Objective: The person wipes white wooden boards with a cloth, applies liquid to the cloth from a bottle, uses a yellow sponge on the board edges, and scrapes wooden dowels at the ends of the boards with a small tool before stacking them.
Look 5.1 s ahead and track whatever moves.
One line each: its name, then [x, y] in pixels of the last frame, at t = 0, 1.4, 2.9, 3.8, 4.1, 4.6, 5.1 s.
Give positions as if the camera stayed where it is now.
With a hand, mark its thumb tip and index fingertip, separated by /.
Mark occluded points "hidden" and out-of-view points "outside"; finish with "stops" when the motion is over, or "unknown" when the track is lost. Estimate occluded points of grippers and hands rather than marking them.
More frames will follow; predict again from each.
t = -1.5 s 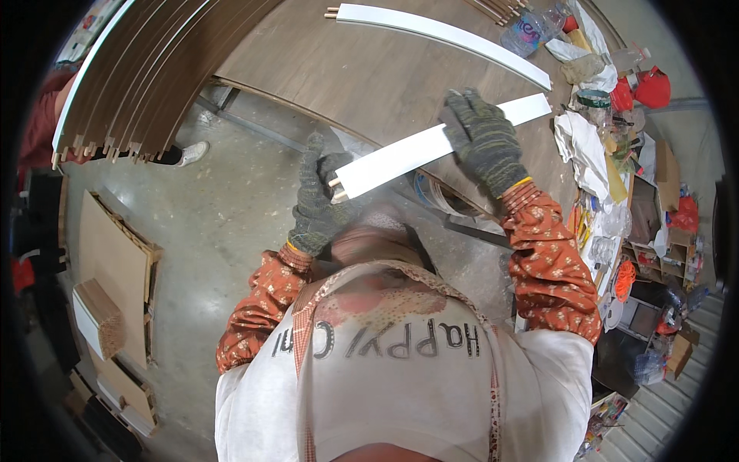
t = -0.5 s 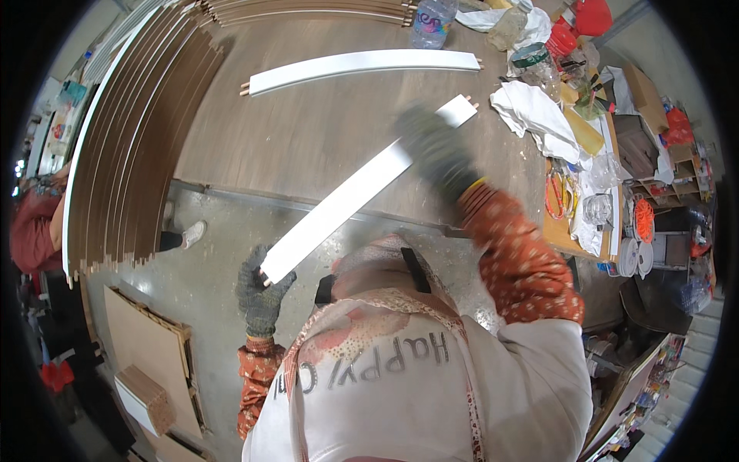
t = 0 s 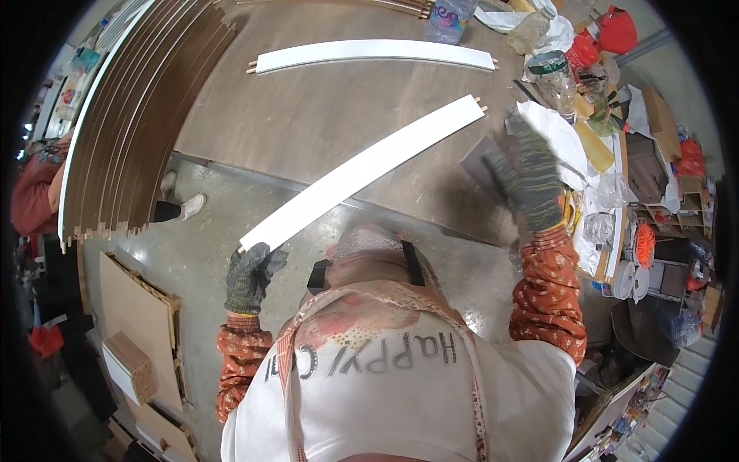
curved white board with dowels: [360, 170] [363, 167] [335, 187] [233, 272] [115, 248] [69, 179] [87, 132]
white cloth: [560, 141] [258, 215] [435, 99] [454, 79] stops
gray sanding sponge: [485, 165] [542, 193] stops
left hand: [260, 252]/[264, 235] [269, 251]/[257, 234] [263, 268]/[255, 243] [161, 395]/[127, 375] [140, 400]/[119, 387] [82, 278]/[54, 276] [80, 228]/[64, 221]
right hand: [491, 156]/[504, 117] [288, 256]/[251, 233] [422, 106]/[438, 86] [324, 193]/[284, 159] [206, 137]/[138, 125] [116, 61]/[81, 84] [128, 57]/[108, 65]

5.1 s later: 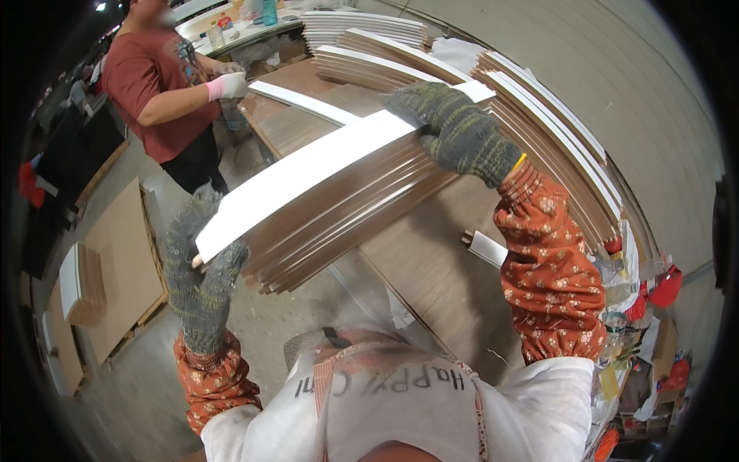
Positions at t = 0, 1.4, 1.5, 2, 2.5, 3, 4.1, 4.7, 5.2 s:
curved white board with dowels: [329, 156] [462, 176] stops
curved white board with dowels: [491, 251] [545, 283] [537, 280] [518, 307] [509, 320] [456, 323] [431, 232] [440, 305] [443, 320]
white cloth: [572, 337] [572, 337] [572, 337] [549, 333] [497, 344] [562, 337] [401, 330] [453, 333] [559, 300]
left hand: [232, 250]/[203, 205] [488, 271]/[505, 244] [488, 269]/[502, 241] [446, 313]/[461, 291] [418, 348]/[428, 319] [336, 375]/[353, 353] [342, 363]/[347, 339] [344, 361]/[356, 357] [373, 363]/[385, 368]
right hand: [419, 132]/[388, 103] [563, 430]/[570, 402] [574, 437]/[584, 408] [555, 337]/[572, 320] [505, 361]/[509, 333] [558, 334]/[561, 321] [406, 327]/[399, 307] [429, 368]/[428, 348] [548, 294]/[550, 280]

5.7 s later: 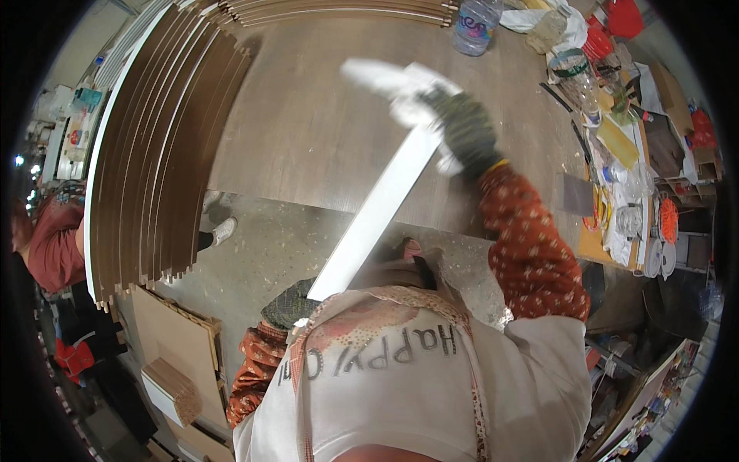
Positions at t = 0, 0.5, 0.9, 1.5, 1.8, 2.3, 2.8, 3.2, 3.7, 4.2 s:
curved white board with dowels: [383, 202] [406, 185] [402, 181] [399, 194] [407, 187] [418, 171] [420, 169] [408, 187] [404, 188] [414, 156]
white cloth: [410, 95] [540, 91] stops
gray sanding sponge: [577, 195] [577, 195] [565, 188] [426, 182] [439, 150] [386, 207] [379, 186] [457, 122] [483, 126] [539, 217]
left hand: [325, 297]/[336, 280] [321, 251]/[336, 251] [311, 268]/[325, 236] [342, 278]/[330, 234] [341, 278]/[329, 235] [344, 280]/[330, 236] [340, 281]/[327, 241] [334, 278]/[322, 242] [325, 277]/[315, 237] [273, 180]/[292, 135]
right hand: [433, 127]/[422, 94] [581, 97]/[587, 68] [567, 215]/[572, 174] [433, 213]/[436, 166] [438, 174]/[439, 138] [411, 209]/[398, 174] [398, 195]/[389, 171] [449, 141]/[446, 123] [474, 146]/[480, 119] [528, 224]/[554, 201]

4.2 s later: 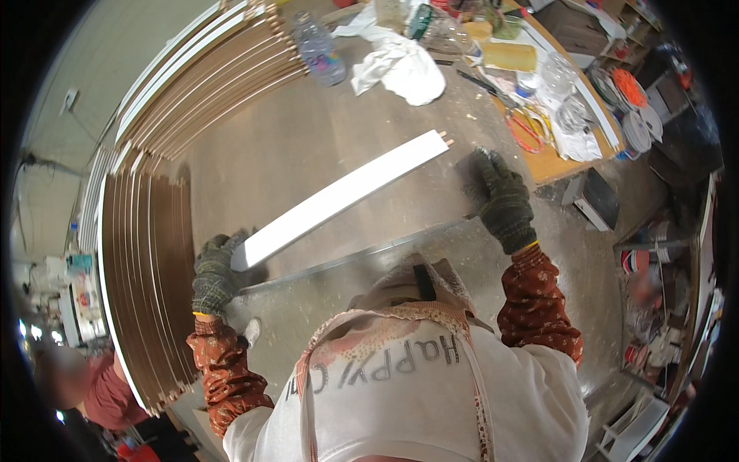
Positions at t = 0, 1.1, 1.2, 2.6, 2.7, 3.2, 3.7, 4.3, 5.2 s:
curved white board with dowels: [343, 194] [351, 192] [352, 191] [351, 192] [348, 193] [347, 196] [348, 194] [349, 198] [332, 214]
gray sanding sponge: [473, 176] [441, 149] [439, 147] [465, 118] [466, 111] [482, 121] stops
small metal scraper blade: hidden [583, 118] [583, 118] [583, 118] [583, 118] [583, 121] [583, 123] [519, 166] [455, 238]
left hand: [245, 271]/[240, 231] [386, 194]/[380, 165] [386, 194]/[380, 165] [375, 189]/[371, 175] [369, 183]/[364, 171] [364, 183]/[362, 176] [365, 182]/[363, 175] [364, 187]/[362, 177] [349, 192]/[336, 168]
right hand: [469, 188]/[480, 152] [433, 172]/[445, 132] [435, 176]/[447, 136] [455, 152]/[465, 108] [451, 139]/[463, 100] [558, 112]/[567, 97] [591, 114]/[593, 112] [540, 185]/[518, 170] [472, 261]/[466, 244]

